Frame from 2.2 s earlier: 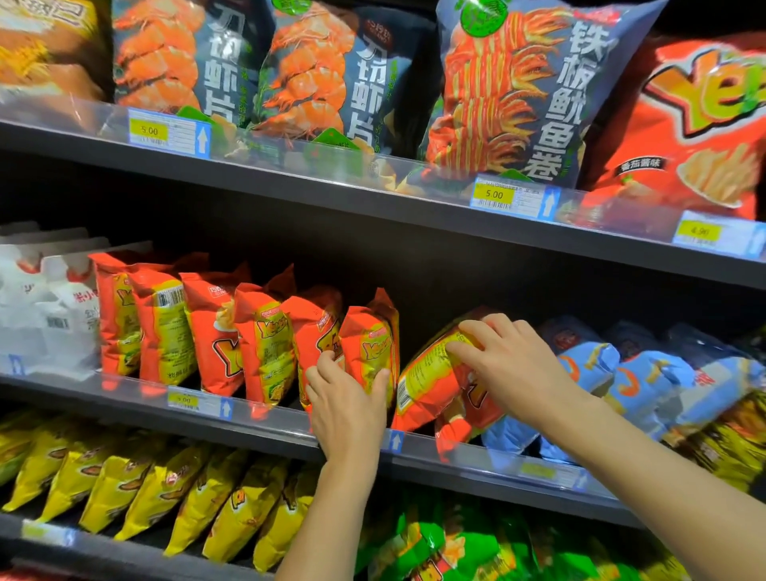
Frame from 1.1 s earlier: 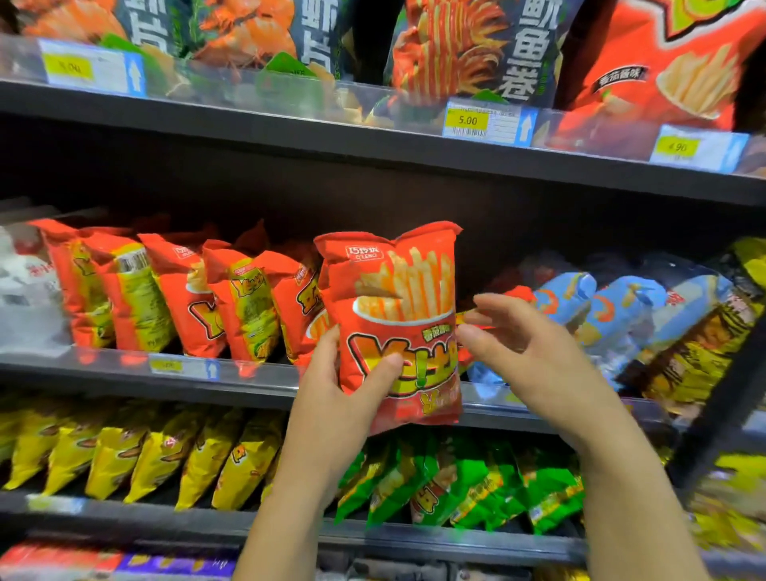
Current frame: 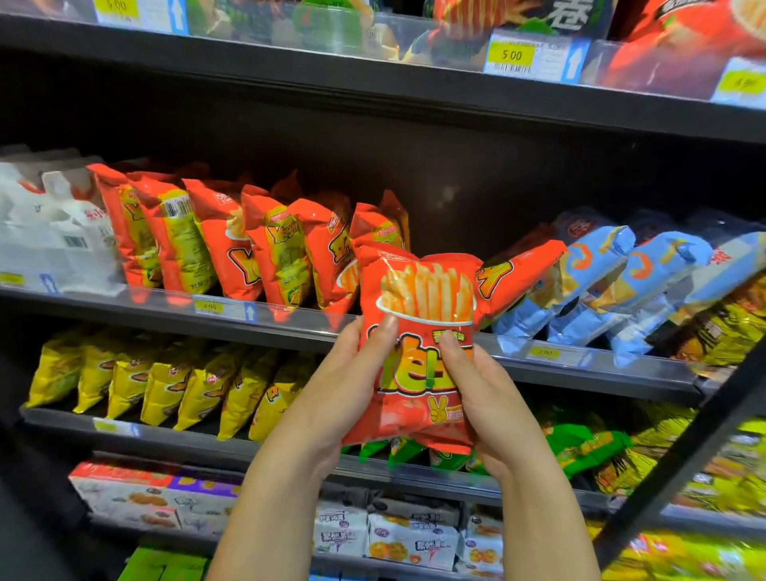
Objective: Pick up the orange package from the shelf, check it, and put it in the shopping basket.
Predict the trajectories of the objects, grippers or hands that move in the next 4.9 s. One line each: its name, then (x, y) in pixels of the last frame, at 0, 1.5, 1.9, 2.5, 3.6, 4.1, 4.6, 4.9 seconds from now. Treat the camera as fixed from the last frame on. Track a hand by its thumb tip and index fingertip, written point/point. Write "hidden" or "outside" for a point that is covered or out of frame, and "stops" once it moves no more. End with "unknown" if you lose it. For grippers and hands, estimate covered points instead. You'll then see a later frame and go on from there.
orange potato stick bag: (416, 347) (441, 335) (421, 358) (433, 337) (435, 318) (440, 312) stops
left hand: (401, 310)/(404, 307) (397, 390)/(399, 325) (400, 340)/(395, 366) (406, 335)/(388, 314) (405, 349)/(411, 307) (411, 334)/(404, 309) (408, 363)/(396, 306) (409, 352)/(401, 308)
right hand: (442, 332)/(420, 332) (460, 387)/(457, 346) (457, 345)/(432, 346) (440, 325)/(411, 329) (465, 332)/(440, 315) (444, 343)/(456, 311) (448, 368)/(461, 319) (458, 353)/(455, 325)

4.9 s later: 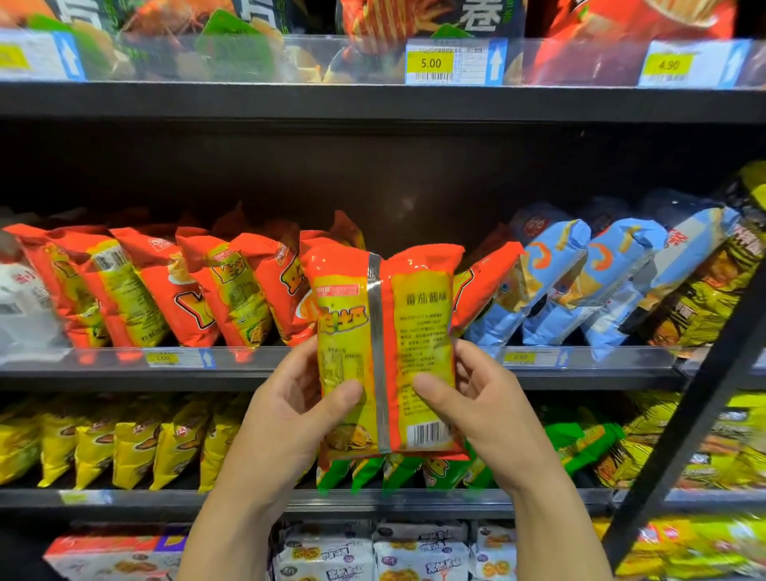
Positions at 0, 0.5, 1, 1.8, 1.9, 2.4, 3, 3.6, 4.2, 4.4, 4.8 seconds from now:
orange potato stick bag: (384, 352) (389, 358) (394, 254) (399, 260) (401, 262) (400, 272) (397, 278) stops
orange potato stick bag: (481, 283) (481, 283) (481, 283) (481, 283) (481, 283) (497, 263) (555, 251) (595, 285) (634, 335) (623, 341) (664, 356)
left hand: (362, 391)/(353, 340) (363, 376)/(360, 339) (393, 285)/(349, 247) (410, 279)/(370, 257) (413, 281)/(371, 262) (417, 293)/(381, 286) (532, 307)/(483, 249) (546, 321)/(510, 283) (488, 316)/(510, 313) (513, 311)/(517, 311) (545, 349)/(534, 329)
right hand: (417, 383)/(414, 350) (427, 361)/(409, 347) (480, 338)/(460, 283) (496, 276)/(480, 277) (501, 269)/(483, 268) (514, 264)/(501, 250) (543, 256)/(514, 253) (561, 290)/(545, 282) (595, 327)/(531, 330) (585, 329)/(537, 331) (636, 321)/(593, 326)

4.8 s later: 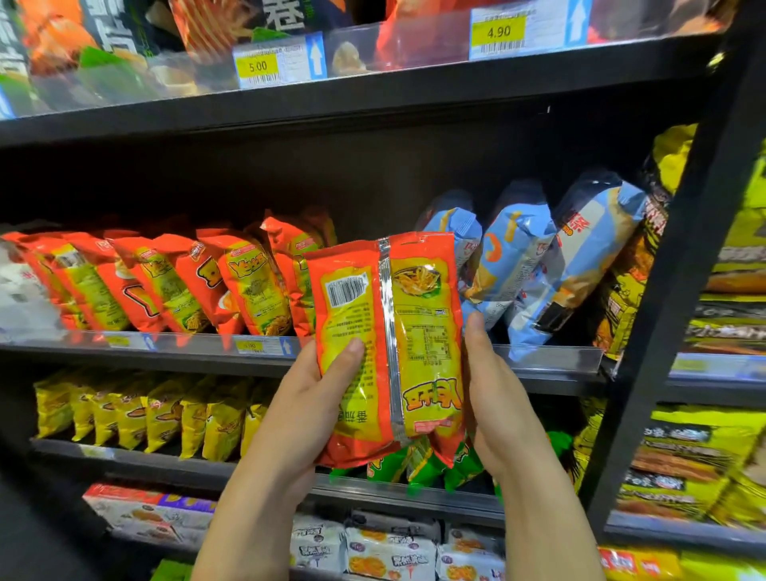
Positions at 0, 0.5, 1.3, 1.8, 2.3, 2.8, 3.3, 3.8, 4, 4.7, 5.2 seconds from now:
orange potato stick bag: (389, 350) (422, 388) (419, 430) (419, 421) (464, 510) outside outside outside outside outside outside
left hand: (359, 342)/(368, 322) (393, 406)/(393, 357) (381, 363)/(386, 346) (377, 367)/(386, 345) (432, 528)/(450, 478) outside outside outside outside outside outside
right hand: (463, 316)/(413, 319) (463, 328)/(455, 320) (466, 334)/(442, 360) (450, 398)/(447, 377) (505, 544)/(525, 506) outside outside outside outside outside outside

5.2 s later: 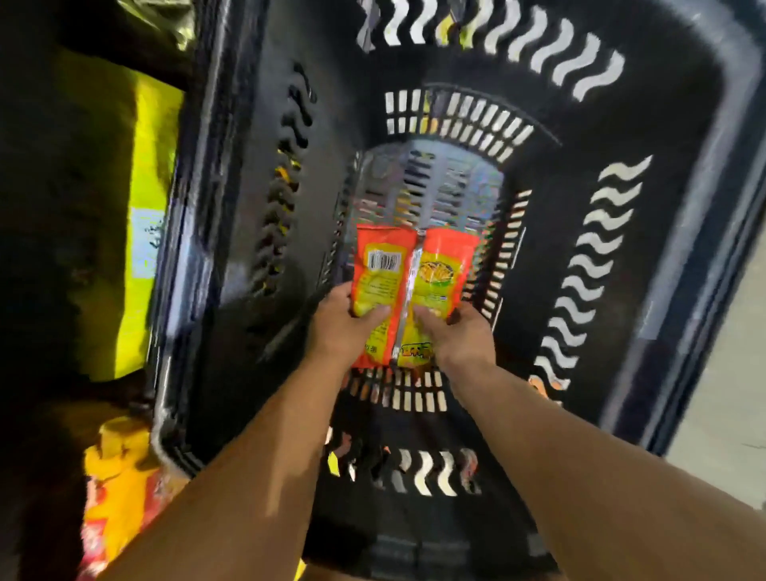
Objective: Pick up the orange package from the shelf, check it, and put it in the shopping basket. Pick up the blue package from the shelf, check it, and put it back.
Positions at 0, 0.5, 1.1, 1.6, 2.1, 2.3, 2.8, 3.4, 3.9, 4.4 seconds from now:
left hand: (396, 307)/(377, 299) (390, 309)/(372, 296) (393, 358)/(356, 317) unknown
right hand: (417, 309)/(426, 306) (413, 309)/(423, 312) (421, 367)/(453, 324) unknown

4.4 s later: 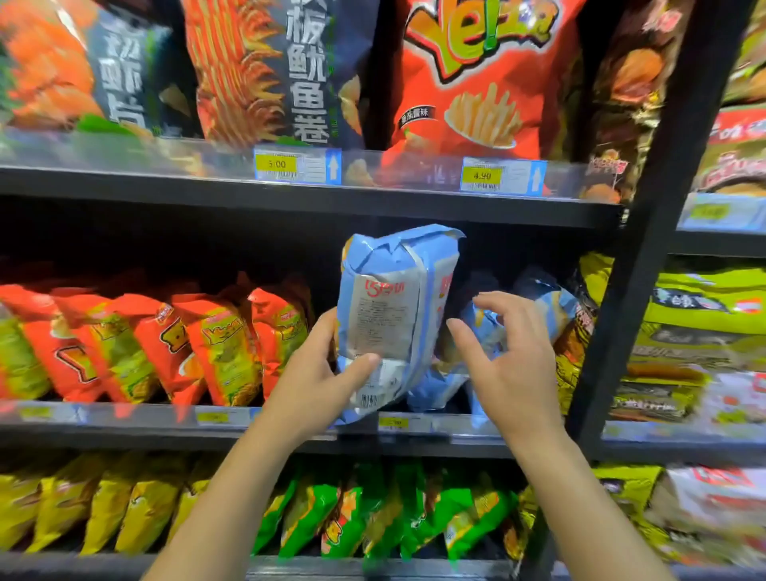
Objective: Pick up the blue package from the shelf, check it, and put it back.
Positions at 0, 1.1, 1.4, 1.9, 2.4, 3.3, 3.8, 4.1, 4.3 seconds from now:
blue shrimp stick bag: (393, 317) (400, 418) (363, 440) (340, 451) (355, 447) (323, 516) (328, 504) (349, 482) (311, 483)
left hand: (373, 354)/(366, 308) (269, 390)/(326, 376) (320, 411)/(324, 397) (286, 439)/(308, 414) (304, 527)/(289, 435) (265, 477)/(287, 490) (266, 490)/(265, 457) (299, 499)/(285, 435) (309, 523)/(291, 435)
right hand: (452, 324)/(470, 304) (424, 389)/(377, 395) (392, 392)/(349, 412) (390, 439)/(347, 440) (356, 531)/(360, 480) (345, 462)/(327, 498) (341, 478)/(320, 479) (323, 470)/(337, 440) (313, 471)/(314, 435)

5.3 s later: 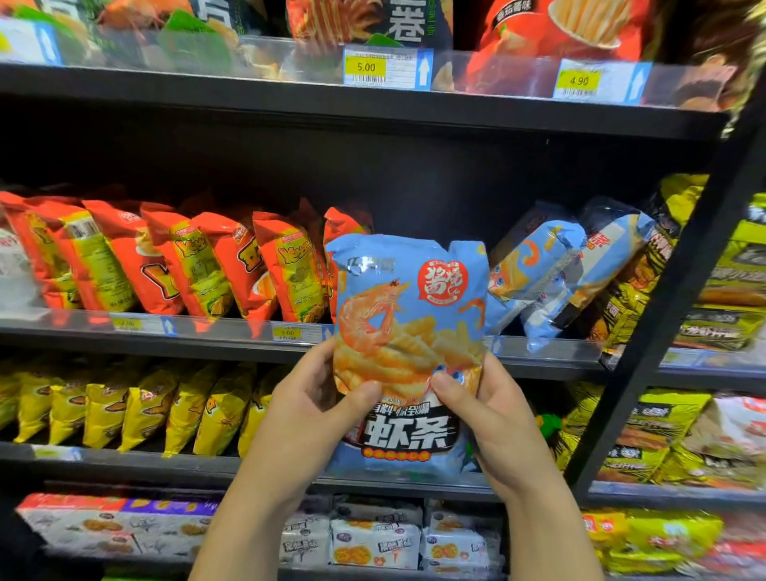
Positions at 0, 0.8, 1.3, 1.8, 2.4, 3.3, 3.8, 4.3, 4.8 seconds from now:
blue shrimp stick bag: (407, 353) (398, 376) (385, 385) (371, 377) (365, 362) (423, 293) (444, 225) (424, 248) (404, 262)
left hand: (379, 391)/(367, 340) (385, 393)/(359, 355) (360, 347)/(357, 373) (336, 364)/(349, 361) (327, 368)/(348, 351) (411, 328)/(403, 305) (452, 252)/(424, 233) (435, 269)/(405, 263) (423, 275)/(377, 274)
right hand: (426, 378)/(434, 342) (435, 387)/(428, 359) (419, 347)/(403, 375) (390, 352)/(396, 358) (377, 361)/(392, 338) (468, 308)/(462, 289) (527, 252)/(583, 253) (523, 254)/(571, 251) (526, 256)/(564, 256)

